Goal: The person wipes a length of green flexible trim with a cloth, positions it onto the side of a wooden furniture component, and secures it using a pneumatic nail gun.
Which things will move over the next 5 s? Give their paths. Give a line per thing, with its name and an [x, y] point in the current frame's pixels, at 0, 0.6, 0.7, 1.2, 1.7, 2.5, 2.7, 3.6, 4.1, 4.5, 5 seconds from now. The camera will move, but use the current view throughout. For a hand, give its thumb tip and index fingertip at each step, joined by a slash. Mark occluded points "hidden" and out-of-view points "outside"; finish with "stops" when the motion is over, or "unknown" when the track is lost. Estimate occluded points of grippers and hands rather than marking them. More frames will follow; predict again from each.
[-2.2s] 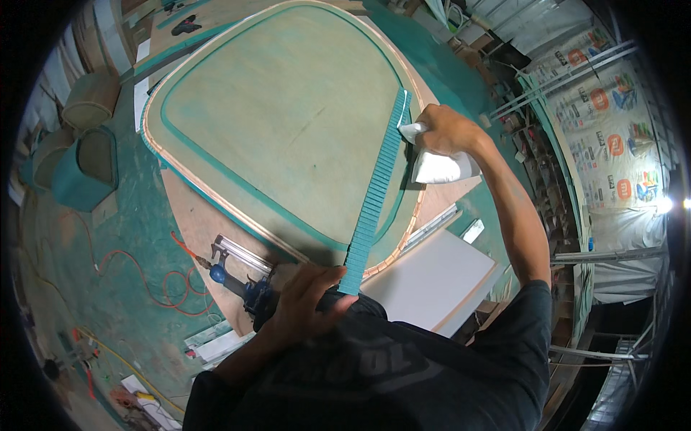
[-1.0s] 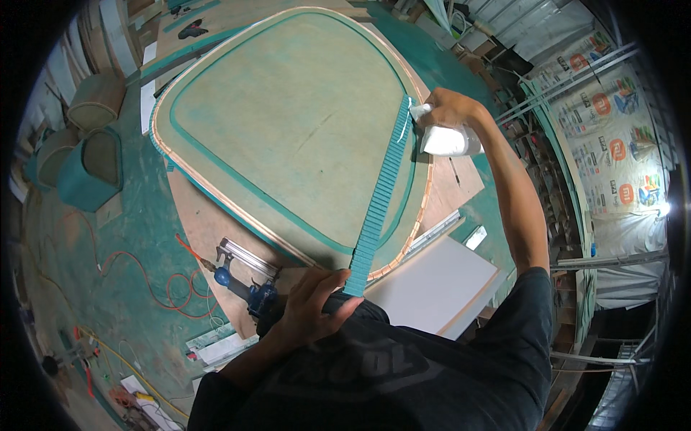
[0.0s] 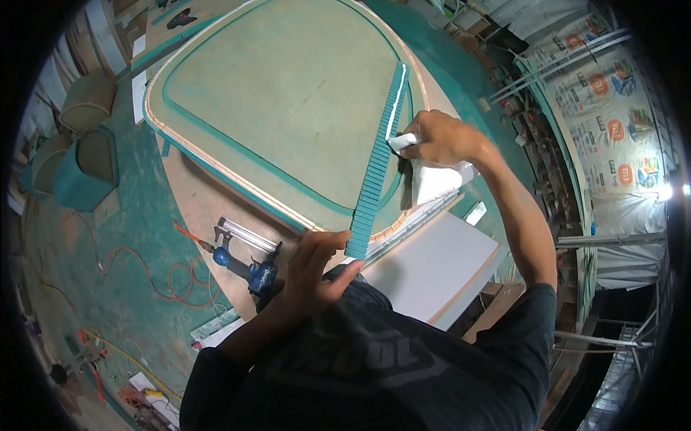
green slotted trim strip: [380, 154] [378, 161] [377, 162] [378, 164] [376, 165] [372, 163] [390, 163] [413, 164] [385, 248] [382, 273] [403, 242]
white glue bag: [436, 178] [428, 235] [426, 246] [418, 278] [421, 289] [330, 55] [315, 67] [323, 67] stops
left hand: [354, 264]/[348, 235] [355, 259]/[348, 235] [354, 257]/[345, 233] [356, 255]/[346, 234] [355, 254]/[344, 232] [361, 257]/[352, 231] [376, 238]/[350, 217] [428, 268]/[390, 256] [341, 359]/[274, 360] [263, 295]/[256, 282] [307, 231]/[300, 226]
right hand: [410, 154]/[411, 145] [412, 206]/[409, 199] [409, 212]/[401, 202] [400, 244]/[394, 234] [398, 260]/[390, 248] [352, 30]/[347, 14] [331, 56]/[316, 28] [446, 160]/[397, 183] [456, 171]/[417, 155] [480, 227]/[465, 205] [471, 211]/[459, 202]

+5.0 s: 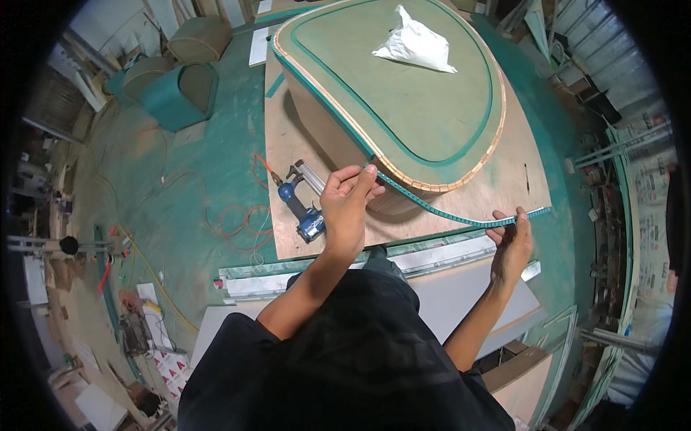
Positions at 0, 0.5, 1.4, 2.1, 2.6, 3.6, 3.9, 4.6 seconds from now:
green slotted trim strip: [451, 218] [444, 232] [443, 222] [444, 212] [441, 203] [430, 177] [431, 179] [454, 194]
left hand: [366, 169]/[362, 168] [374, 170]/[368, 165] [374, 169]/[369, 166] [371, 166]/[371, 166] [370, 172]/[366, 164] [448, 204]/[373, 157] [447, 201]/[374, 157] [430, 205]/[362, 168]
right hand: [524, 213]/[514, 207] [511, 220]/[503, 212] [512, 208]/[502, 201] [504, 181]/[495, 180] [507, 182]/[500, 180] [511, 163]/[502, 158] [511, 162]/[499, 160] [505, 165]/[496, 161]

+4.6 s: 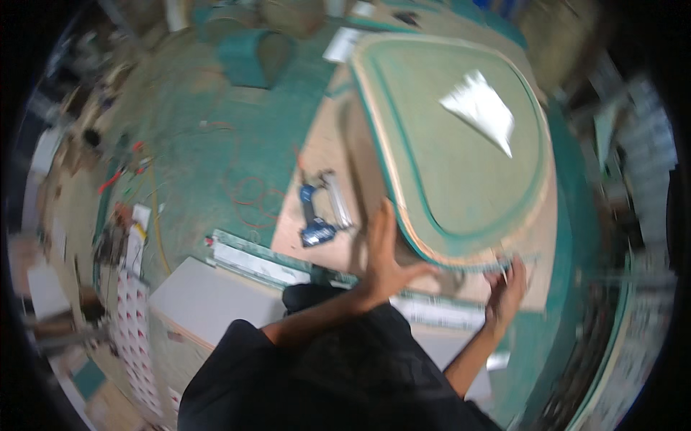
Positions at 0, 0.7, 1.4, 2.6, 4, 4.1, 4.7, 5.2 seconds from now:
green slotted trim strip: [459, 268] [446, 269] [448, 270] [445, 265] [434, 265] [434, 265] [439, 269] [443, 272]
left hand: [432, 268]/[389, 206] [435, 273]/[396, 203] [429, 269]/[388, 202] [400, 235]/[401, 195] [405, 222]/[416, 200] [404, 222]/[414, 200] [401, 221]/[413, 199] [402, 221]/[410, 213]
right hand: [518, 263]/[512, 255] [519, 272]/[511, 267] [509, 267]/[499, 258] [418, 247]/[433, 281] [408, 231]/[460, 271] [407, 230]/[460, 269] [407, 232]/[461, 271] [405, 229]/[465, 278]

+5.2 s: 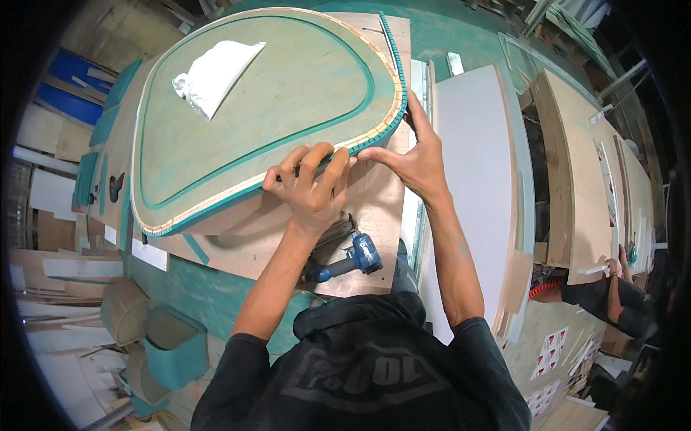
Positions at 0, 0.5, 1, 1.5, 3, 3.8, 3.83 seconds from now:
left hand: [349, 162]/[341, 152] [346, 163]/[343, 153] [345, 163]/[347, 154] [345, 163]/[345, 153] [342, 158]/[346, 136] [340, 141]/[408, 122] [340, 141]/[407, 121]
right hand: [359, 157]/[404, 86] [360, 159]/[405, 89] [359, 159]/[404, 88] [360, 157]/[405, 89] [354, 151]/[409, 106] [355, 152]/[406, 109] [355, 152]/[404, 110]

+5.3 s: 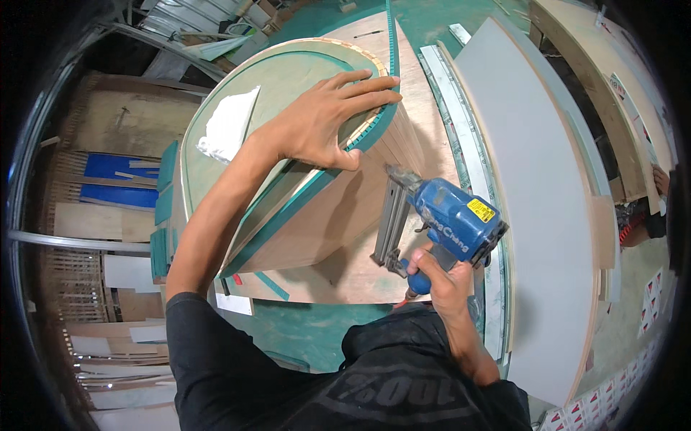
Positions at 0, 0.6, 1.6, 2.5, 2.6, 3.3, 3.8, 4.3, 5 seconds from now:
blue pneumatic nail gun: [434, 224] [424, 214] [410, 219] [403, 220] [403, 219] [399, 218] [402, 221] [410, 226] [390, 226]
right hand: [422, 247]/[420, 254] [408, 228]/[405, 211] [385, 231]/[387, 214] [376, 229]/[380, 212] [375, 228]/[378, 213] [373, 227]/[377, 209] [383, 230]/[383, 224] [402, 237]/[396, 223] [382, 227]/[372, 221]

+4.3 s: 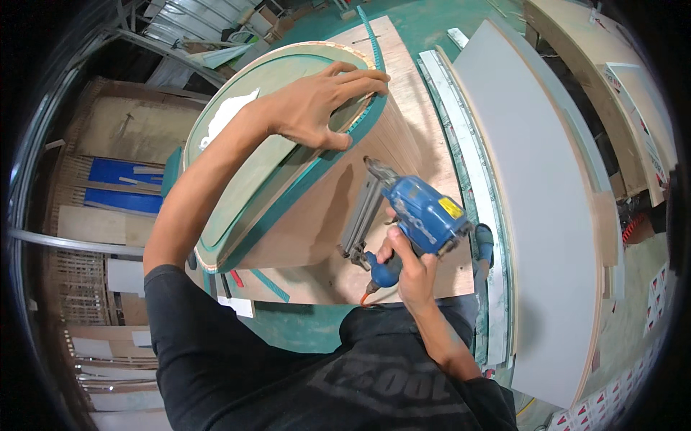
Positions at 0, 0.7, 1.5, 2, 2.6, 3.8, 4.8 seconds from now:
green slotted trim strip: [383, 82] [381, 82] [382, 81] [382, 80] [382, 82] [382, 76] [426, 78]
blue pneumatic nail gun: [405, 219] [384, 218] [371, 220] [365, 217] [364, 219] [373, 224] [468, 164]
left hand: [336, 139]/[382, 90] [334, 138]/[383, 91] [359, 101]/[379, 91] [364, 109]/[381, 91] [344, 148]/[387, 91] [352, 112]/[387, 91] [363, 153]/[343, 134]
right hand: [395, 227]/[390, 215] [375, 218]/[365, 213] [379, 210]/[357, 209] [382, 209]/[355, 205] [380, 215]/[355, 209] [404, 213]/[372, 204] [475, 141]/[453, 153]

